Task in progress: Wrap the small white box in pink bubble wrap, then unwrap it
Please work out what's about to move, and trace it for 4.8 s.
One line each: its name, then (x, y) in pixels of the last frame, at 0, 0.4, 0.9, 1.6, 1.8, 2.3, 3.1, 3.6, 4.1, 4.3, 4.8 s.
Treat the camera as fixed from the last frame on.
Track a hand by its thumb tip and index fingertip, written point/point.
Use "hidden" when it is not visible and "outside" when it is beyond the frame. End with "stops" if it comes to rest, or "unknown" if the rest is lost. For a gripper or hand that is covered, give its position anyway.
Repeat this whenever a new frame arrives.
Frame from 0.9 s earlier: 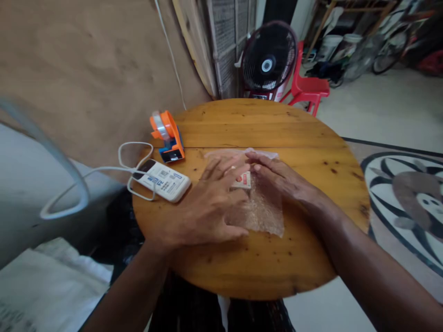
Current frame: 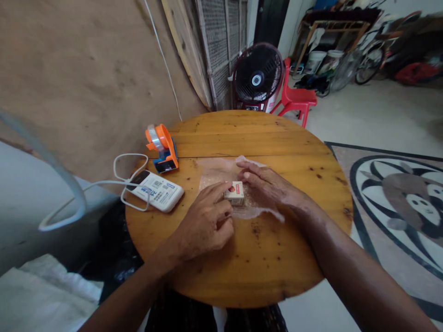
small white box with red logo: (235, 193) (239, 197) (235, 199) (237, 192) (238, 192) (237, 193) (241, 200) (240, 201) (238, 200) stops
pink bubble wrap sheet: (239, 189) (243, 189) (243, 213) (243, 213) (244, 198) (239, 189) (250, 196) (251, 197) (248, 197) (247, 197) (240, 196)
left hand: (224, 218)/(229, 220) (232, 204)/(233, 208) (224, 200)/(229, 201) (229, 211)/(230, 194) (239, 247)/(235, 218) (228, 205)/(229, 208) (237, 199)/(235, 200) (237, 197)/(237, 188) (234, 194)/(234, 186) (234, 193)/(235, 185) (218, 196)/(215, 202)
right hand: (244, 175)/(234, 165) (247, 175)/(237, 170) (244, 213)/(231, 189) (241, 200)/(234, 181) (245, 180)/(233, 166) (240, 188)/(233, 188) (246, 194)/(241, 193) (245, 189)/(238, 185) (243, 189)/(234, 188) (240, 189)/(234, 188) (236, 192)/(234, 187)

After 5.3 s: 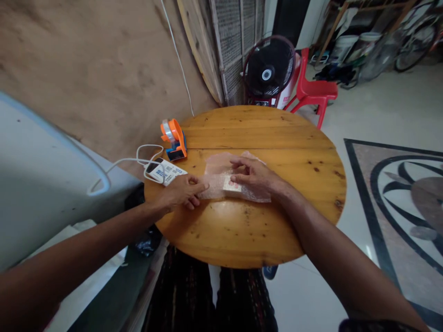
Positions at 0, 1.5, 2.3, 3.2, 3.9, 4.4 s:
left hand: (212, 186)/(203, 187) (227, 179)/(223, 180) (228, 187)/(235, 184) (226, 190)/(232, 188) stops
right hand: (232, 178)/(230, 168) (230, 179)/(228, 171) (235, 174)/(229, 169) (245, 186)/(248, 187) (247, 188)/(256, 191) (247, 185)/(255, 181)

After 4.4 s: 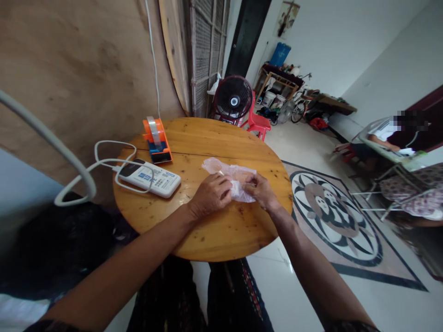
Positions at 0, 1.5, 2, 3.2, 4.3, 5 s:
pink bubble wrap sheet: (235, 182) (229, 173) (232, 173) (238, 174) stops
left hand: (230, 191)/(232, 191) (230, 193)/(235, 191) (235, 184)/(231, 191) stops
right hand: (243, 186)/(247, 183) (237, 183)/(231, 164) (240, 160)/(239, 158) (240, 161)/(240, 162) (239, 155)/(241, 159) (252, 149)/(251, 151)

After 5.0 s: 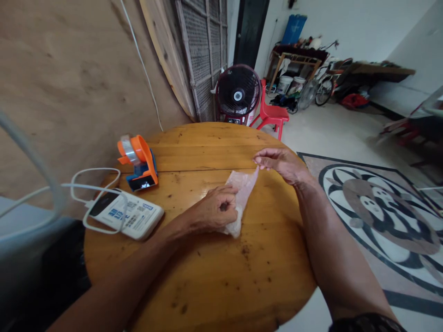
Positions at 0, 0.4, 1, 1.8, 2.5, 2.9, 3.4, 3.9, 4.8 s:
pink bubble wrap sheet: (239, 197) (240, 198) (238, 198) (238, 200) (239, 200) (236, 198) (235, 198) (232, 197) (228, 199)
right hand: (254, 160)/(254, 161) (258, 174)/(249, 160) (252, 182)/(246, 184) (243, 179)/(242, 178) (242, 181)/(248, 169) (238, 176)/(238, 165) (233, 174)/(235, 166) (231, 174)/(234, 166) (224, 183)/(225, 168)

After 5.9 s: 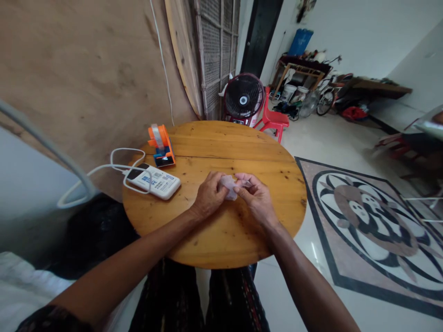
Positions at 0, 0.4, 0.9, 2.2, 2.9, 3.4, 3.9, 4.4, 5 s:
pink bubble wrap sheet: (228, 187) (226, 190) (228, 189) (224, 190) (218, 183) (218, 185) (218, 186) (218, 187) (220, 189)
left hand: (227, 185)/(227, 182) (226, 199)/(230, 181) (226, 196)/(227, 185) (220, 198)/(229, 181) (217, 179)/(214, 183) (221, 185)/(222, 177) (220, 184)/(222, 178) (221, 185)/(223, 180) (223, 189)/(224, 182)
right hand: (235, 188)/(237, 177) (235, 191)/(235, 181) (234, 207)/(224, 193) (233, 212)/(225, 196) (219, 191)/(223, 166) (221, 188)/(225, 166) (221, 186)/(224, 171) (222, 184)/(225, 171) (225, 176)/(224, 178)

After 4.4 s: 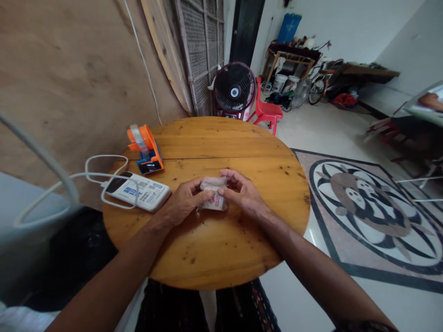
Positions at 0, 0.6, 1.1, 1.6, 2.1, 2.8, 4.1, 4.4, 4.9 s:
left hand: (216, 192)/(218, 184) (219, 196)/(220, 186) (220, 197)/(220, 187) (219, 197)/(220, 187) (218, 193)/(216, 187) (214, 195)/(215, 181) (210, 188)/(211, 178) (211, 189)/(213, 178) (211, 194)/(209, 172)
right hand: (218, 191)/(219, 174) (220, 182)/(220, 183) (222, 180)/(221, 184) (222, 181)/(220, 184) (219, 189)/(213, 189) (218, 189)/(210, 188) (225, 195)/(218, 181) (215, 203)/(219, 170) (218, 202)/(222, 172)

